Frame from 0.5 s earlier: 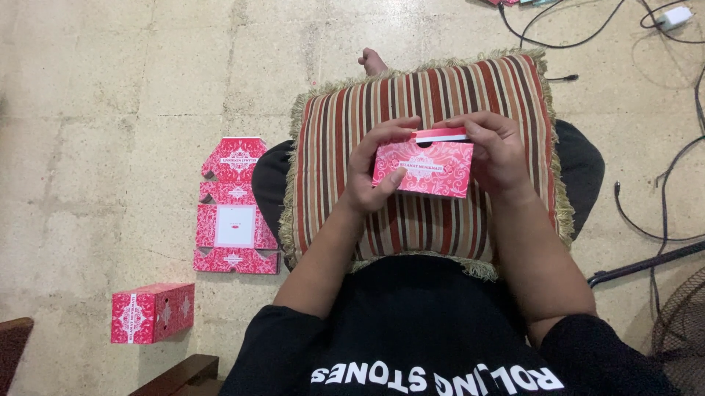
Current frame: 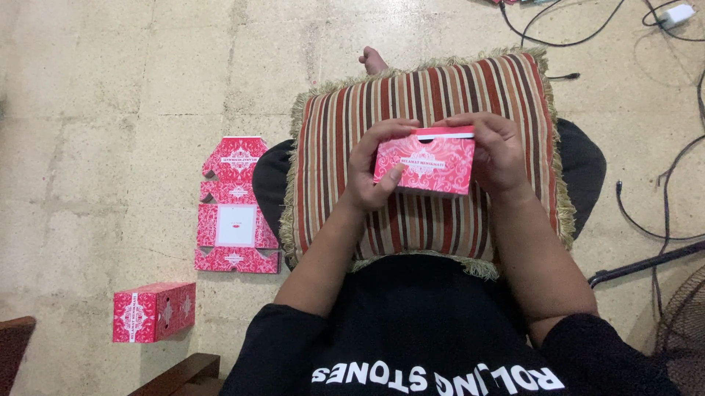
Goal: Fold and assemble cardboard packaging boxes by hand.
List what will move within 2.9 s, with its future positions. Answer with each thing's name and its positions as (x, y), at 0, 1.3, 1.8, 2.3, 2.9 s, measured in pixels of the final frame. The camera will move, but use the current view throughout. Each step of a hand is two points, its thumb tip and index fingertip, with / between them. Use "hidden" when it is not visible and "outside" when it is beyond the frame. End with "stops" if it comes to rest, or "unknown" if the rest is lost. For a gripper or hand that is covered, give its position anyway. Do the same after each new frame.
pink patterned cardboard box: (425, 162) (276, 123) (54, 310) (103, 332) (99, 334)
left hand: (402, 169)/(406, 130) (282, 166)/(235, 120) (88, 305)/(43, 321) (134, 338)/(96, 345) (119, 325)/(107, 351)
right hand: (474, 124)/(449, 121) (463, 189)/(458, 118) (447, 179)/(443, 133) stops

